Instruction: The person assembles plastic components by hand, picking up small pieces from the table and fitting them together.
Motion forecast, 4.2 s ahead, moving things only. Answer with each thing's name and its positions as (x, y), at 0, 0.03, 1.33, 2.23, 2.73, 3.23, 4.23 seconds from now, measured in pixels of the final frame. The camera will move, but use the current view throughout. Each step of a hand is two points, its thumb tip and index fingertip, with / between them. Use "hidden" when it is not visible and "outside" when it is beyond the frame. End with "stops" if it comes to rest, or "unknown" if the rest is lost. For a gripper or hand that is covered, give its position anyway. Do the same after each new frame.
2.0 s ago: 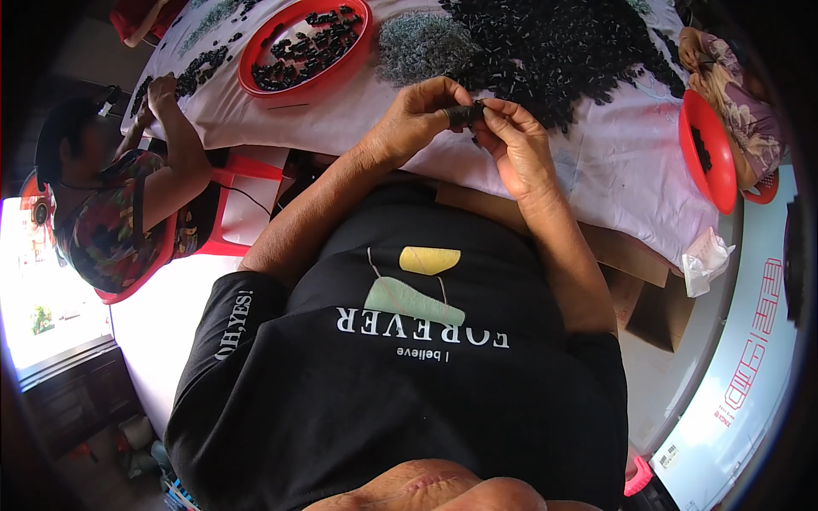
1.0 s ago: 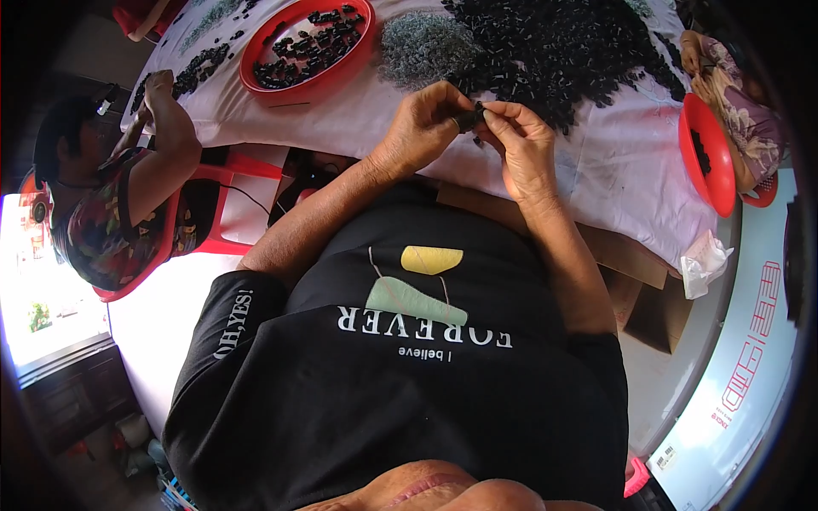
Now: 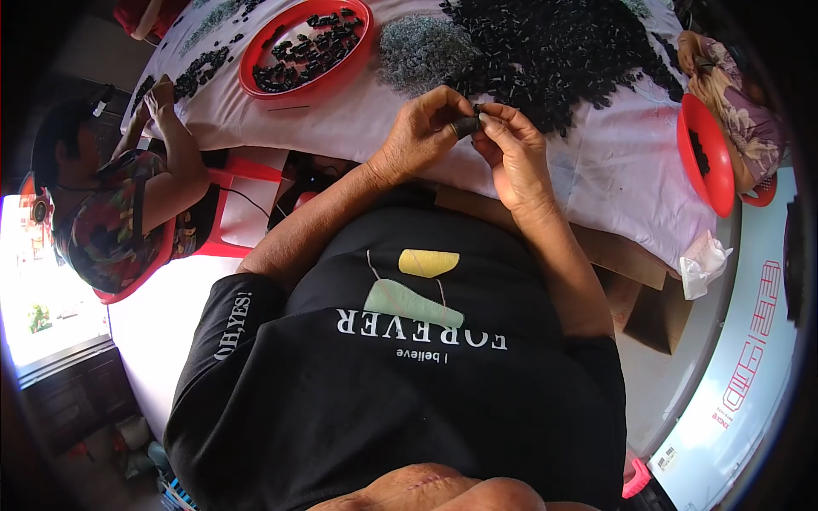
small black plastic clip piece: (478, 114) (478, 114) (471, 125) (472, 126) (478, 123) (476, 116) (531, 102)
left hand: (470, 126)/(468, 117) (470, 127)/(468, 117) (450, 134)/(474, 115) (451, 136)/(476, 116) (460, 132)/(479, 115) (445, 128)/(462, 112) (443, 113)/(463, 104)
right hand: (486, 119)/(485, 109) (486, 119)/(485, 109) (480, 126)/(475, 113) (480, 126)/(476, 114) (488, 117)/(485, 107) (487, 121)/(483, 110) (535, 105)/(536, 102)

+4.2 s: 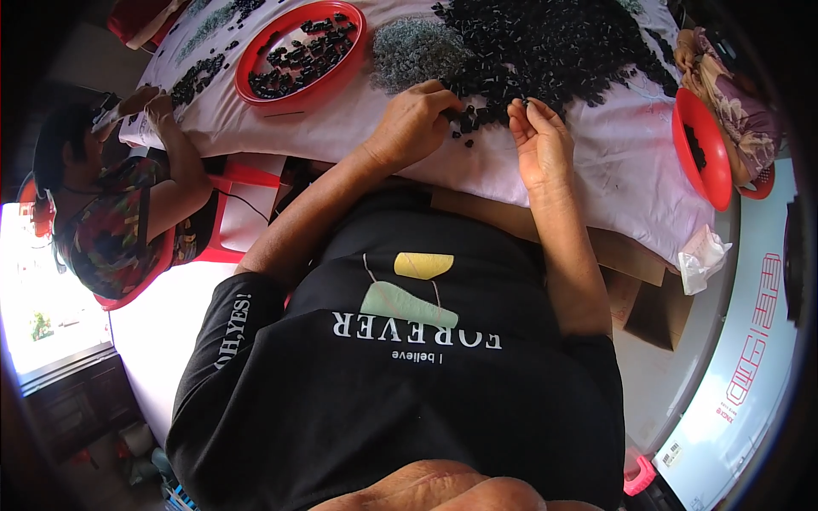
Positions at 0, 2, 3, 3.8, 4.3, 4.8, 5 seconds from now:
small black plastic clip piece: (524, 102) (543, 102) (521, 100) (529, 98) (546, 101) (548, 102) (552, 99)
left hand: (436, 116)/(457, 106) (477, 89)/(498, 87) (440, 91)/(457, 87) (452, 110)/(473, 93) (475, 102)/(492, 90) (497, 82)/(516, 74) (509, 87)/(523, 81)
right hand: (529, 105)/(529, 101) (553, 105)/(553, 101) (530, 103)/(530, 98) (535, 102)/(535, 98) (553, 102)/(554, 100) stops

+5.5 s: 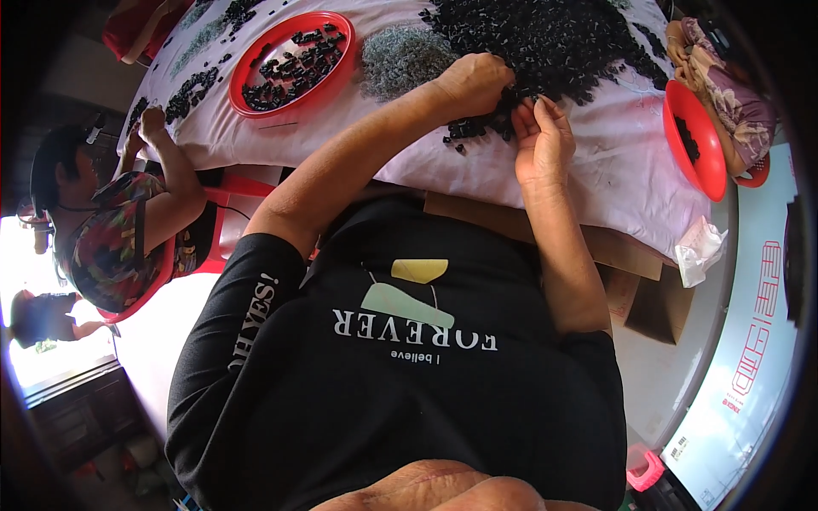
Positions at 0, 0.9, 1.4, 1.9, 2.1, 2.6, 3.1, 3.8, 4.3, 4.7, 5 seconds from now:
small black plastic clip piece: (532, 100) (490, 107) (475, 113) (471, 114) (470, 114) (453, 123) stops
small black plastic clip piece: hidden hidden (419, 139) (420, 139) (420, 139) (445, 124) stops
left hand: (495, 92)/(501, 86) (408, 128)/(426, 121) (404, 139)/(425, 129) (405, 141)/(423, 136) (404, 144)/(422, 137) (423, 134)/(438, 122) (429, 138)/(442, 126) (430, 139)/(440, 131) (430, 139)/(439, 133) (439, 137)/(445, 133) (440, 136)/(443, 133)
right hand: (539, 102)/(540, 98) (496, 110)/(495, 106) (482, 116)/(479, 109) (480, 116)/(476, 108) (479, 116)/(474, 109) (465, 124)/(459, 117) (461, 126)/(454, 119) (458, 127)/(451, 120) (455, 128)/(449, 121) (460, 124)/(454, 118) (461, 125)/(454, 118)

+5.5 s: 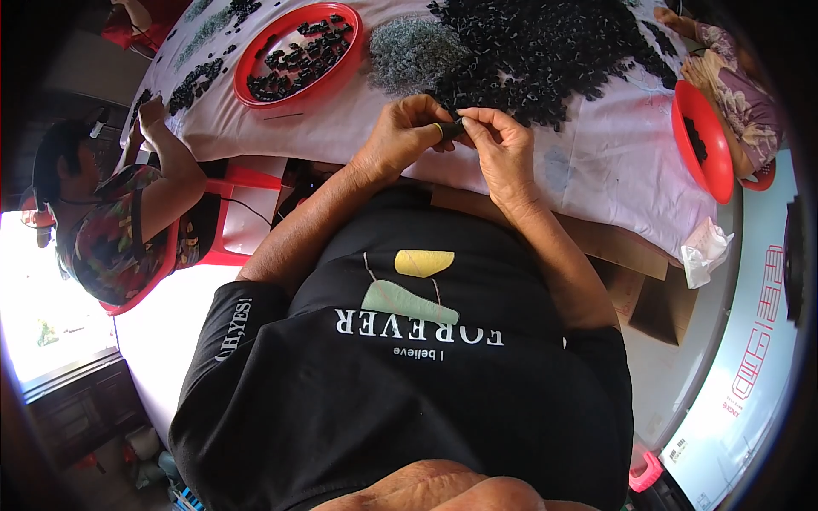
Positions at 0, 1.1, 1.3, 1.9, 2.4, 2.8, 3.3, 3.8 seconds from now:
small black plastic clip piece: (459, 121) (461, 120) (461, 125) (456, 129) (456, 125) (425, 96) (299, 59) hidden
small black plastic clip piece: (456, 121) (458, 120) (458, 125) (454, 129) (453, 125) (422, 96) (298, 59) hidden
left hand: (443, 131)/(449, 125) (441, 135)/(455, 114) (441, 137)/(464, 115) (437, 134)/(459, 119) (437, 136)/(459, 116) (405, 109)/(425, 91) (304, 74)/(303, 56) (401, 94)/(417, 82)
right hand: (466, 118)/(459, 114) (467, 119)/(462, 111) (465, 121)/(465, 108) (463, 126)/(463, 113) (465, 123)/(463, 111) (467, 122)/(461, 113) (474, 117)/(466, 110) (518, 98)/(513, 91)

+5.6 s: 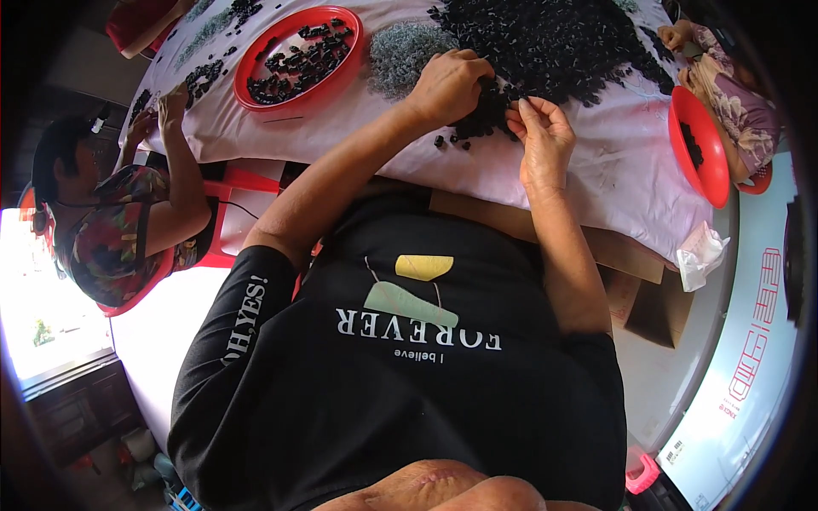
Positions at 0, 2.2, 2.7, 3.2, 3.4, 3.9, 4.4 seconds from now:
small black plastic clip piece: (518, 102) (487, 110) (482, 111) (479, 111) (479, 112) (469, 116) (467, 118)
small metal spring: hidden hidden hidden (409, 99) (411, 99) (460, 110) (463, 115)
left hand: (472, 83)/(490, 75) (391, 106)/(405, 99) (387, 111)/(403, 101) (388, 107)/(407, 95) (389, 106)/(406, 93) (436, 114)/(454, 105) (439, 120)/(458, 109)
right hand: (522, 102)/(526, 100) (491, 113)/(490, 110) (487, 115)/(486, 109) (484, 116)/(481, 110) (482, 116)/(480, 111) (477, 120)/(471, 114) (475, 122)/(468, 116)

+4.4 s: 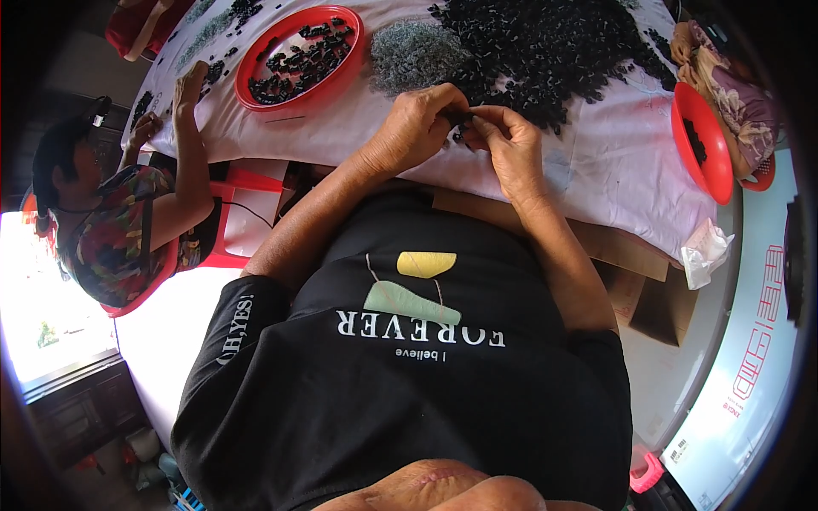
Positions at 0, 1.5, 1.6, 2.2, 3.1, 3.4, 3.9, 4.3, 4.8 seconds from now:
left hand: (441, 118)/(460, 107) (437, 128)/(452, 115) (439, 125)/(453, 114) (456, 115)/(458, 108) (447, 119)/(457, 108) (443, 118)/(458, 106) (443, 122)/(460, 106) (455, 128)/(466, 103) (457, 132)/(465, 104)

